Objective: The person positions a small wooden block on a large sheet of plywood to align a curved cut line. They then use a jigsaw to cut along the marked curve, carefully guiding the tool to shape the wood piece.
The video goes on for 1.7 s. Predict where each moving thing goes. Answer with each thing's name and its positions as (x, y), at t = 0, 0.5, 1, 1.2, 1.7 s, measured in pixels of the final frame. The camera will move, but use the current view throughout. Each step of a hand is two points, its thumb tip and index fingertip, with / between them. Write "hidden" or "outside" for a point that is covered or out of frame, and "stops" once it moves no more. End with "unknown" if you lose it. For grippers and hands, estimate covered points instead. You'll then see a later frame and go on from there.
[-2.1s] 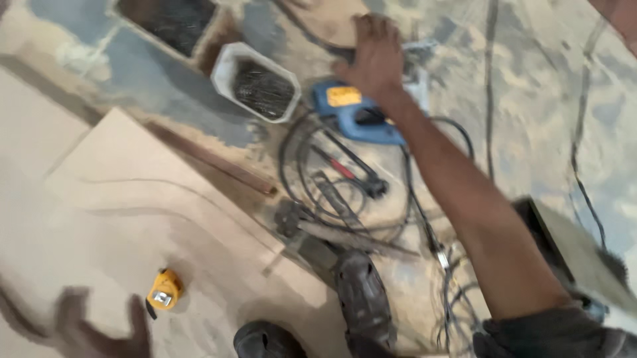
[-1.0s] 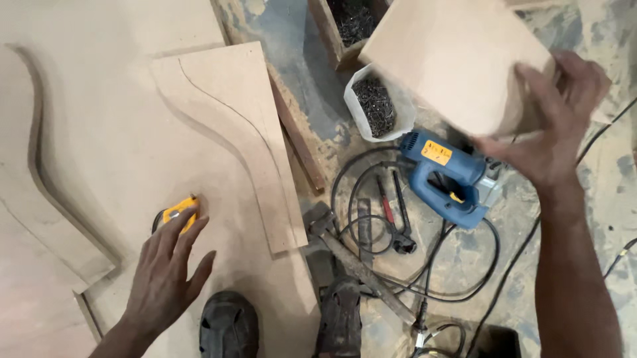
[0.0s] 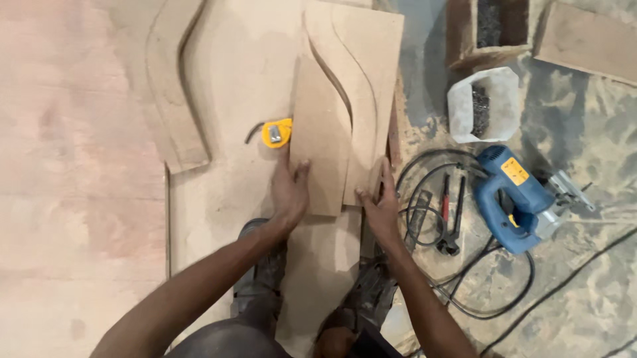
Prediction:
wooden offcut with one curved edge: (320, 139) (322, 120) (322, 121) (318, 123) (296, 123)
left hand: (303, 161)/(288, 144) (322, 161)/(287, 132) (329, 205)/(294, 139) (328, 203)/(298, 143) (310, 202)/(282, 148)
right hand: (357, 188)/(384, 158) (358, 189)/(385, 157) (358, 183)/(384, 154) (355, 183)/(381, 152) (347, 183)/(368, 150)

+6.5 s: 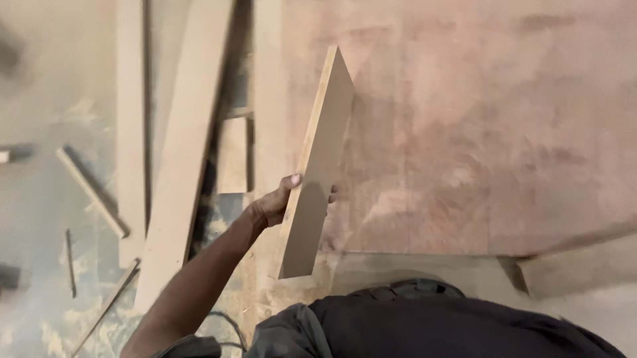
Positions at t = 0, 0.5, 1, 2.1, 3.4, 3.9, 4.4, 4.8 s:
straight rectangular wooden plank: (318, 164) (513, 193) outside outside outside outside outside outside
left hand: (297, 173)/(333, 180) (487, 244)/(493, 175) unknown

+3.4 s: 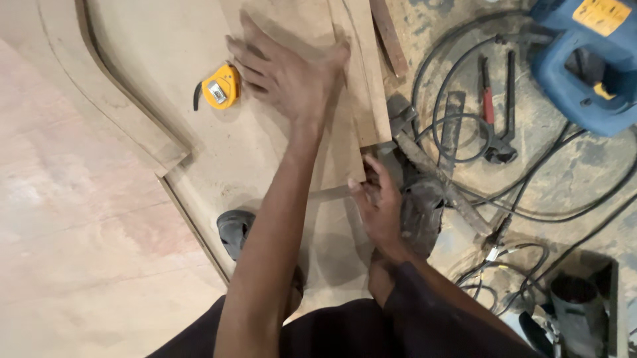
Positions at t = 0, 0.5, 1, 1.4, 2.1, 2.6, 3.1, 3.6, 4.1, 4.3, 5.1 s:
straight rectangular wooden plank: (291, 65) (295, 64) (292, 57) (289, 49) (289, 49) (292, 51) (290, 54) (290, 55) (289, 51) (289, 50) (286, 40)
left hand: (343, 42)/(239, 15) (340, 46)/(238, 18) (339, 42)/(234, 16) (346, 58)/(247, 15) (349, 62)/(261, 19) (351, 67)/(262, 20) (349, 69)/(258, 24) (349, 66)/(258, 26) (350, 69)/(257, 27) (347, 67)/(256, 27) (327, 45)/(273, 16)
right hand: (353, 184)/(367, 158) (353, 179)/(368, 148) (352, 175)/(365, 146) (354, 171)/(367, 145) (350, 170)/(363, 142) (351, 171)/(363, 144) (352, 171)/(363, 144) stops

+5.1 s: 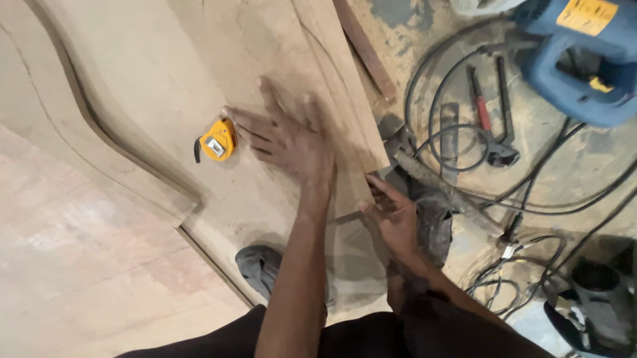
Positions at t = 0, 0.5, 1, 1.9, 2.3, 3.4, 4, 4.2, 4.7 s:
dark green circular saw: (597, 296) (597, 296) (597, 296) outside (629, 312) (441, 175) (482, 219) (508, 229) (490, 234)
left hand: (313, 94)/(255, 79) (294, 83)/(243, 66) (286, 102)/(245, 76) (286, 82)/(248, 55) (293, 85)/(253, 61) (289, 77)/(247, 53) (290, 80)/(247, 53) (287, 82)/(249, 54) (311, 87)/(253, 56)
right hand: (361, 205)/(368, 177) (436, 105)/(476, 59) unknown

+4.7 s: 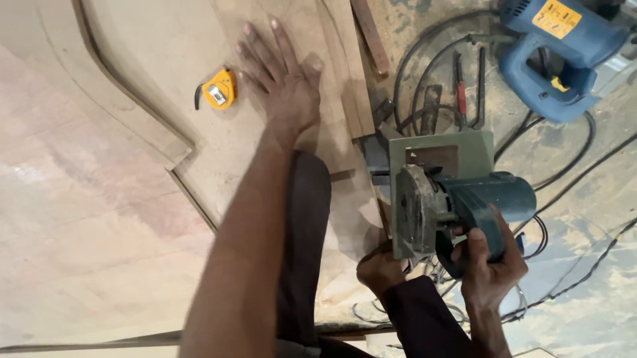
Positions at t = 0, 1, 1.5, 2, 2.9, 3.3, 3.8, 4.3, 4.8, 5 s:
dark green circular saw: (456, 201) (411, 156) (408, 148) (401, 101) (399, 101) (405, 129) (395, 72) (392, 63) (409, 126) (410, 141)
left hand: (319, 59)/(272, 20) (324, 120)/(269, 22) (325, 119)/(269, 21) (311, 93)/(264, 12) (307, 112)/(267, 19) (307, 111)/(265, 17) (308, 100)/(268, 21) (290, 83)/(270, 22) (315, 112)/(269, 17) (317, 112)/(267, 17)
right hand: (476, 228)/(491, 205) (412, 201)/(431, 176) (408, 188)/(429, 166) (402, 146)/(426, 117) (402, 146)/(425, 115) (406, 173)/(430, 144) (401, 113)/(422, 79) (395, 99)/(418, 63) (409, 172)/(430, 143) (410, 187)/(433, 160)

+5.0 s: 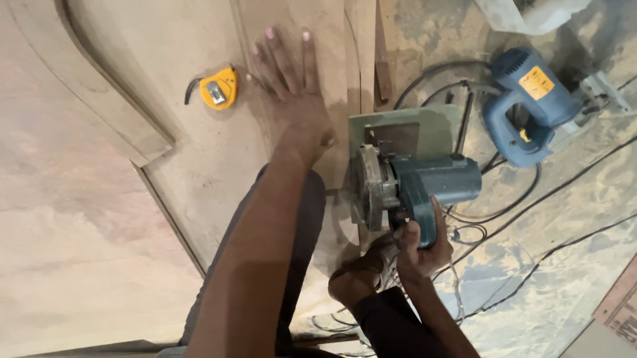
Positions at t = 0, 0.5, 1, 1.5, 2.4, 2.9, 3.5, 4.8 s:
straight rectangular wooden plank: (296, 62) (296, 62) (296, 62) (296, 62) (309, 73) (205, 67) (207, 62) hidden
dark green circular saw: (411, 177) (410, 175) (408, 173) (487, 245) (472, 280) (467, 278) stops
blue jigsaw with yellow label: (532, 107) (532, 107) (532, 107) (532, 107) (532, 107) (532, 107) (532, 107) (534, 93)
left hand: (327, 135)/(300, 34) (328, 137)/(297, 33) (326, 135)/(299, 31) (326, 136)/(304, 28) (355, 129)/(310, 22) (289, 65)/(164, 9) (255, 40)/outside outside
right hand: (415, 223)/(435, 199) (411, 220)/(432, 197) (413, 220)/(432, 197) (546, 299)/(525, 278) (449, 299)/(441, 289) (426, 309)/(421, 298) (411, 237)/(407, 228) (536, 122)/(537, 117)

